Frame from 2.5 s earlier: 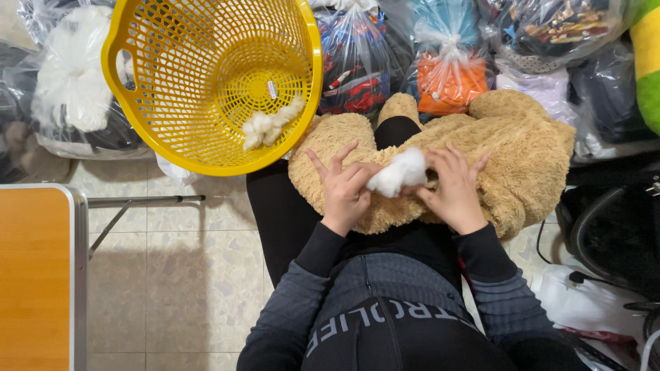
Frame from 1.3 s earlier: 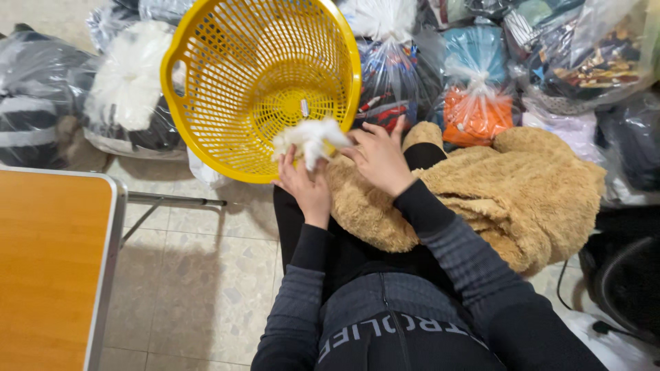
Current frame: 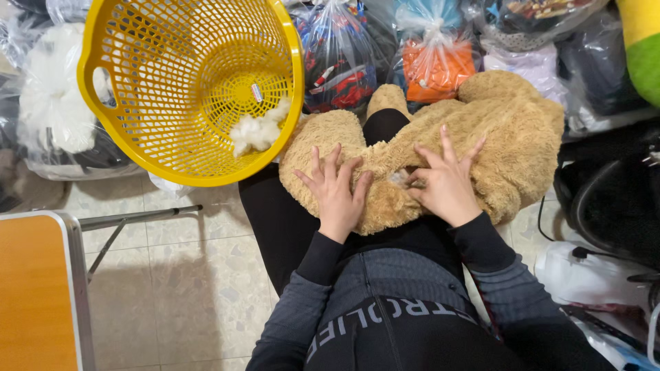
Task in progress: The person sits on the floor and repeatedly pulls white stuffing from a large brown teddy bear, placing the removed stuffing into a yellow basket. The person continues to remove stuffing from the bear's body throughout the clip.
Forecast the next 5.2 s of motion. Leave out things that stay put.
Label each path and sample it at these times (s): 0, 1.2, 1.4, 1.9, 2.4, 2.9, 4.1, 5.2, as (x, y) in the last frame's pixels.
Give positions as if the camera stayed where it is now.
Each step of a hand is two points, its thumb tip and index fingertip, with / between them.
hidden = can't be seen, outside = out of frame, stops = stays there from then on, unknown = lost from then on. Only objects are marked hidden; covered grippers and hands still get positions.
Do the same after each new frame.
clump of white stuffing: (400, 178) (404, 182) (405, 183) (388, 190) hidden hidden (421, 167) (384, 162)
left hand: (369, 173)/(361, 164) (364, 177)/(364, 179) (361, 176)/(362, 179) (359, 174)/(360, 177) (358, 174)/(358, 176) (352, 173)/(351, 175) (357, 178)/(351, 173) (358, 174)/(358, 154)
right hand: (409, 194)/(410, 186) (397, 191)/(394, 195) (407, 184)/(400, 188) (389, 199)/(387, 191) (383, 197)/(386, 198) (390, 194)/(389, 196) (463, 168)/(446, 151) (380, 175)/(375, 151)

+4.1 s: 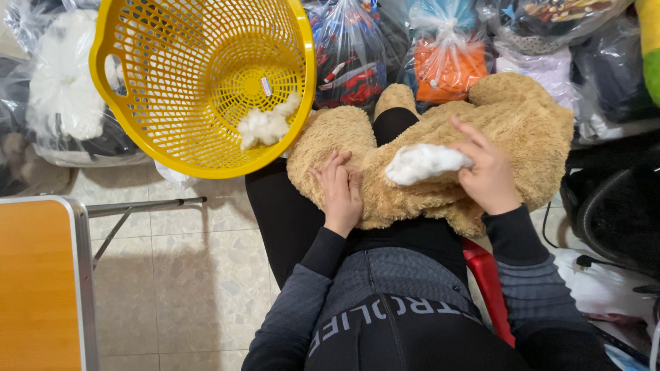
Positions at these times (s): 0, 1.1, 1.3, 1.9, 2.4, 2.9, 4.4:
clump of white stuffing: (425, 164) (388, 157) (387, 160) (360, 155) (288, 129) (249, 116) (268, 113)
left hand: (360, 174)/(355, 169) (362, 169)/(362, 148) (364, 175)/(360, 153) (342, 171)/(335, 149) (293, 154)/(280, 138) (266, 127)/(216, 120) (354, 170)/(352, 170)
right hand: (467, 166)/(451, 148) (384, 171)/(380, 146) (395, 177)/(387, 166) (354, 181)/(356, 161) (354, 191)/(364, 150) (360, 177)/(362, 163) (377, 179)/(372, 176)

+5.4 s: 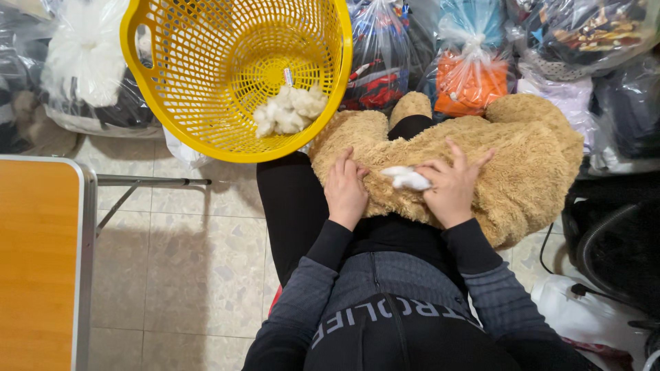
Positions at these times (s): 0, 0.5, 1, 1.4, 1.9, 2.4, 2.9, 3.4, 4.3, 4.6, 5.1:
clump of white stuffing: (407, 178) (406, 174) (385, 172) (406, 172) (451, 166) (395, 189) (317, 145) (278, 115) stops
left hand: (361, 170)/(358, 169) (360, 175)/(356, 174) (363, 176)/(358, 176) (365, 176)/(360, 175) (367, 175)/(359, 171) (409, 192)/(407, 153) (326, 138)/(309, 123) (292, 127)/(240, 113) (364, 174)/(357, 171) (370, 179)/(358, 183) (373, 176)/(363, 182)
right hand: (421, 174)/(414, 172) (435, 164)/(432, 165) (382, 175)/(397, 165) (423, 172)/(413, 170) (487, 172)/(481, 158) (404, 188)/(413, 161) (427, 174)/(427, 173) (401, 188)/(401, 181) (406, 194)/(409, 196) (402, 187)/(403, 192) (389, 184)/(391, 185)

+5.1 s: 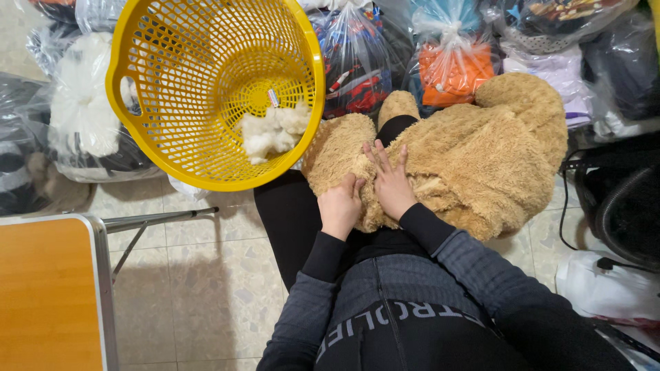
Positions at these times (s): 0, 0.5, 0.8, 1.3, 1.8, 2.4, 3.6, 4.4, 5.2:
clump of white stuffing: hidden hidden hidden hidden hidden (402, 189) (403, 193) (236, 134) (226, 126)
left hand: (362, 180)/(353, 188) (352, 183)/(346, 186) (353, 180)/(346, 187) (355, 181)/(349, 188) (354, 183)/(347, 189) (342, 184)/(341, 184) (400, 205)/(399, 166) (273, 155)/(227, 162) (372, 182)/(370, 180)
right hand: (382, 185)/(385, 186) (403, 187)/(399, 194) (400, 187)/(401, 183) (384, 184)/(378, 170) (388, 184)/(391, 189) (400, 195)/(405, 186) (394, 207)/(391, 179) (409, 184)/(408, 173) (391, 181)/(393, 183)

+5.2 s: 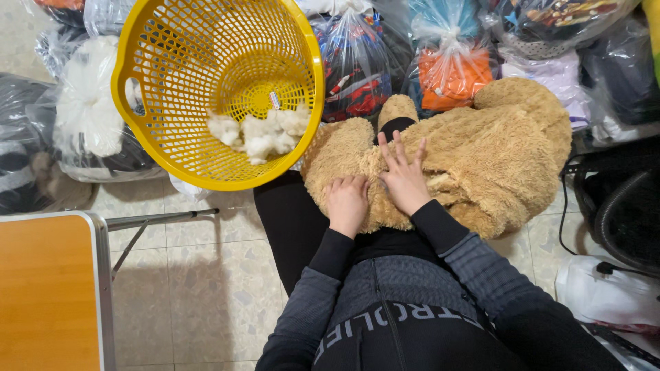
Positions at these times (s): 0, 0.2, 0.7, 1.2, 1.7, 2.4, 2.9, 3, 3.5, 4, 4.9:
clump of white stuffing: (389, 183) (388, 184) (386, 188) (404, 185) (425, 168) (398, 189) (300, 130) (277, 118) (252, 118) stops
left hand: (367, 183)/(364, 182) (365, 183)/(362, 183) (363, 184)/(361, 186) (359, 182)/(357, 185) (361, 182)/(359, 183) (379, 194)/(386, 167) (290, 161)/(275, 132) (287, 158)/(265, 133) (354, 179)/(355, 168) (363, 181)/(360, 175) (369, 184)/(365, 183)
right hand: (386, 183)/(388, 185) (382, 185)/(386, 191) (391, 190)/(392, 192) (398, 196)/(403, 187) (432, 178)/(436, 158) (409, 192)/(390, 168) (385, 193)/(376, 163) (385, 195)/(376, 171) (418, 173)/(415, 168) (399, 190)/(398, 187) (390, 192)/(391, 195)

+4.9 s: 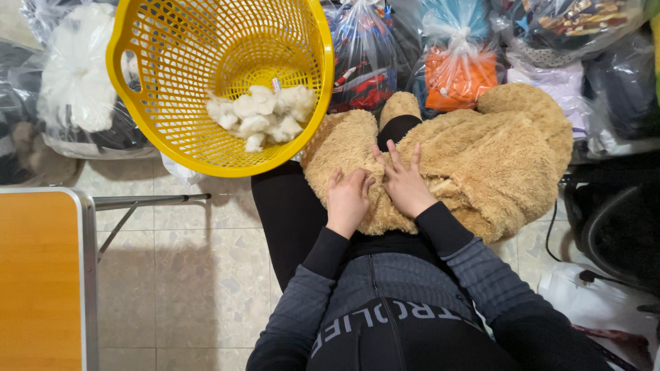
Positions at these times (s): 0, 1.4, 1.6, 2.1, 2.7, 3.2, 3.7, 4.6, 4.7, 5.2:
left hand: (372, 180)/(368, 178) (365, 177)/(363, 175) (367, 177)/(363, 175) (368, 179)/(365, 177) (363, 175)/(361, 173) (362, 174)/(360, 170) (362, 171)/(358, 167) (338, 192)/(335, 193) (336, 193)/(335, 195) (355, 200)/(352, 200)
right hand: (391, 189)/(391, 192) (396, 185)/(388, 172) (409, 191)/(406, 193) (405, 191)/(405, 193) (384, 183)/(377, 174) (388, 188)/(365, 161) (392, 180)/(369, 141) (392, 197)/(392, 198) (392, 195)/(394, 196) (384, 179)/(374, 158)

